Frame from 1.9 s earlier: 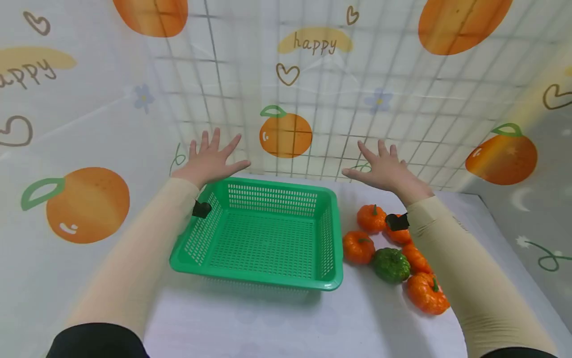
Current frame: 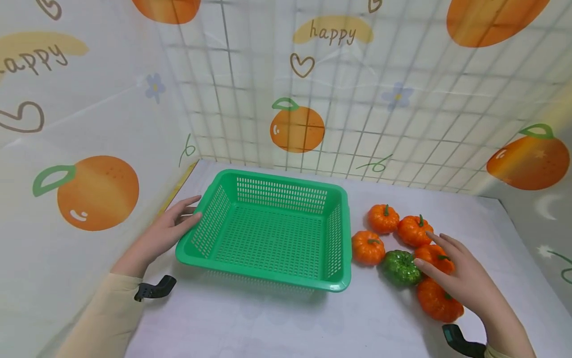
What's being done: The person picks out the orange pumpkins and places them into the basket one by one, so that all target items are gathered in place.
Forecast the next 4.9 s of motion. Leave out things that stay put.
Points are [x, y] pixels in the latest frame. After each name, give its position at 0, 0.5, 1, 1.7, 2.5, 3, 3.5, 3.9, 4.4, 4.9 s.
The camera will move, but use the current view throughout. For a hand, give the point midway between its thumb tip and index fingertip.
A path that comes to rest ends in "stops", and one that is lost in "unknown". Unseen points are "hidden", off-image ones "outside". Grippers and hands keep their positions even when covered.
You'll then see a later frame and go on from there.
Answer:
small orange pumpkin: [439, 300] [439, 300] [439, 300] [440, 297] [443, 297] [433, 253] [383, 214] [341, 203] [309, 197] [283, 193]
right hand: [418, 247] [430, 262] [434, 275] [434, 290] [439, 293] [429, 248] [379, 213] [339, 203] [305, 196] [278, 194]

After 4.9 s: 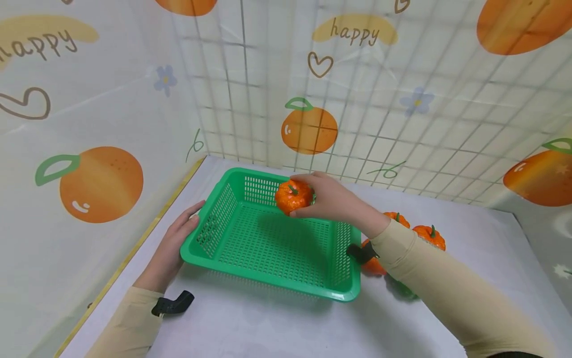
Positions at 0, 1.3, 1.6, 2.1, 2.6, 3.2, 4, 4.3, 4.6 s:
small orange pumpkin: [294, 197] [251, 206] stops
right hand: [288, 196] [251, 209] [248, 211] [251, 203] [289, 195] [362, 208] [440, 238] [459, 249] [458, 260]

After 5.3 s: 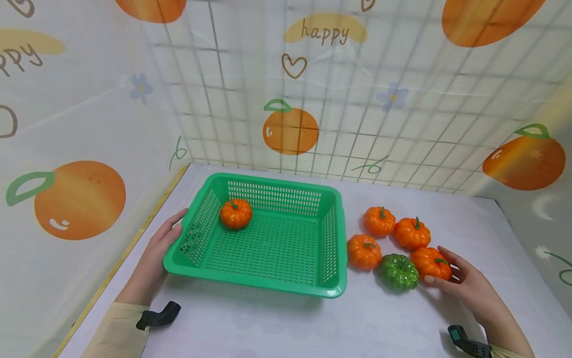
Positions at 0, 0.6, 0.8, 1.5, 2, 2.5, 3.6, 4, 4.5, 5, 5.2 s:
small orange pumpkin: [431, 265] [437, 265] [442, 263] [437, 250] [415, 231] [390, 217] [324, 202] [299, 201] [270, 210] [240, 224] [233, 227]

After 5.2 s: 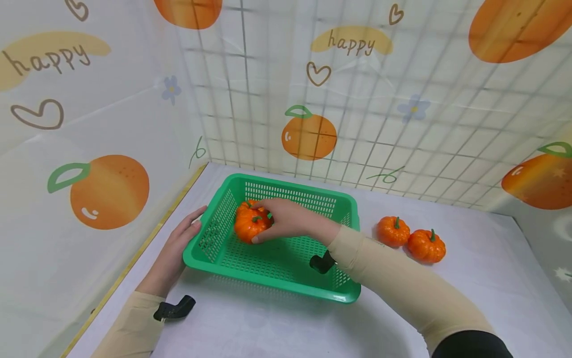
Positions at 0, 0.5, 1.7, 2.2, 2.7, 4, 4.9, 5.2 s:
small orange pumpkin: [252, 226] [243, 233] [239, 245] stops
right hand: [251, 224] [243, 230] [238, 242] [238, 243] [243, 234] [303, 211] [375, 220] [380, 227]

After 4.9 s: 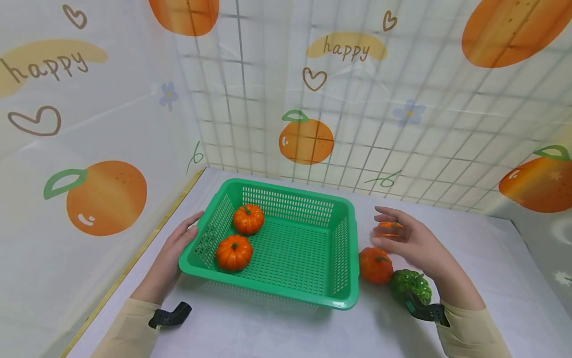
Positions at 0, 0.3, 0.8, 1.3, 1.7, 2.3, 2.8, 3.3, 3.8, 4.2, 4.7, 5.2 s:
small orange pumpkin: [375, 266] [375, 266] [375, 266] [375, 266] [376, 264] [380, 252] [384, 236] [373, 219] [353, 211] [329, 209] [300, 212] [279, 218]
right hand: [372, 224] [377, 231] [378, 241] [375, 255] [373, 262] [380, 250] [384, 234] [373, 216] [351, 208] [328, 207] [299, 209] [279, 215]

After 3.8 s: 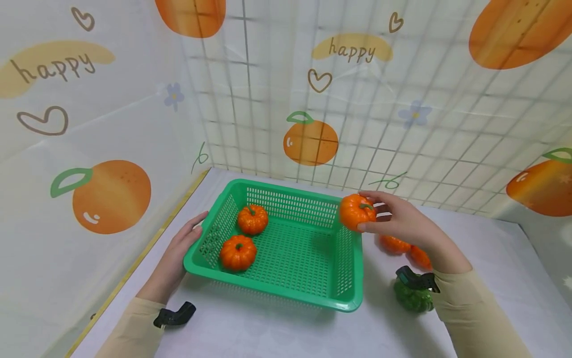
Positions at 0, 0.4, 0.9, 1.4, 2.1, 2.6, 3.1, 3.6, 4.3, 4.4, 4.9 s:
small orange pumpkin: [357, 213] [334, 211] [305, 213] [284, 219] [273, 238] stops
right hand: [356, 209] [333, 208] [303, 210] [283, 216] [272, 235] [269, 239] [270, 237] [277, 217] [325, 206] [330, 207] [360, 211]

